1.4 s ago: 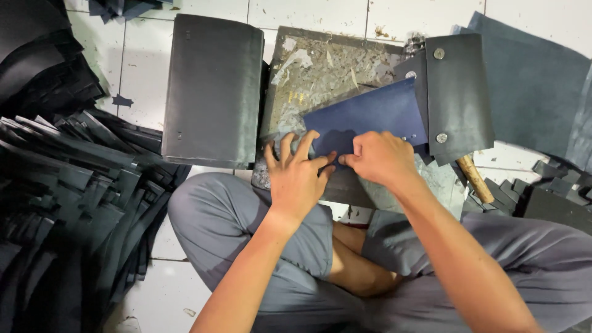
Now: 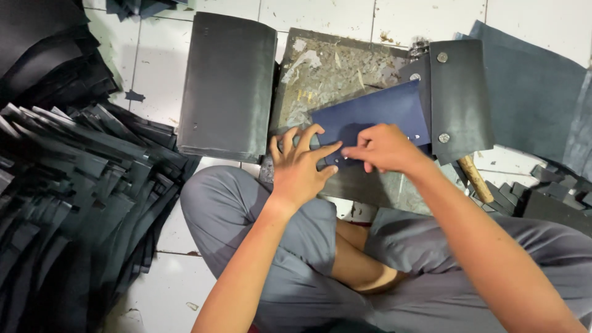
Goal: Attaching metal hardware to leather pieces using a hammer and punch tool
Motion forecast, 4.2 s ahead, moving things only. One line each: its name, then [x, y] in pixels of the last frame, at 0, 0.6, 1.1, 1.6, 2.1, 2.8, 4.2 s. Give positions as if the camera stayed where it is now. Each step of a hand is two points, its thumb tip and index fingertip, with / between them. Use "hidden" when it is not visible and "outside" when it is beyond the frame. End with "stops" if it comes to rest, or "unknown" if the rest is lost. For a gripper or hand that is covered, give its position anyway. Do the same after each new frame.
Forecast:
leather piece with blue back and metal snaps: [372, 118] [374, 120] [376, 130] [384, 139] [372, 163] [397, 158] [526, 129]
small stack of black leather pieces with snaps: [455, 98] [455, 98] [455, 98] [455, 98] [455, 98] [455, 98] [529, 121]
left hand: [334, 170]/[339, 147] [333, 164]/[335, 152] [340, 174]/[342, 141] [336, 161]/[342, 161] [325, 147]/[324, 144] [341, 150]/[339, 151] [468, 147]/[459, 111]
right hand: [346, 156]/[364, 161] [353, 160]/[365, 164] [387, 164]/[386, 160] [437, 162]/[455, 146] [427, 162]/[425, 153] [474, 175]/[466, 145] [553, 162]/[556, 128]

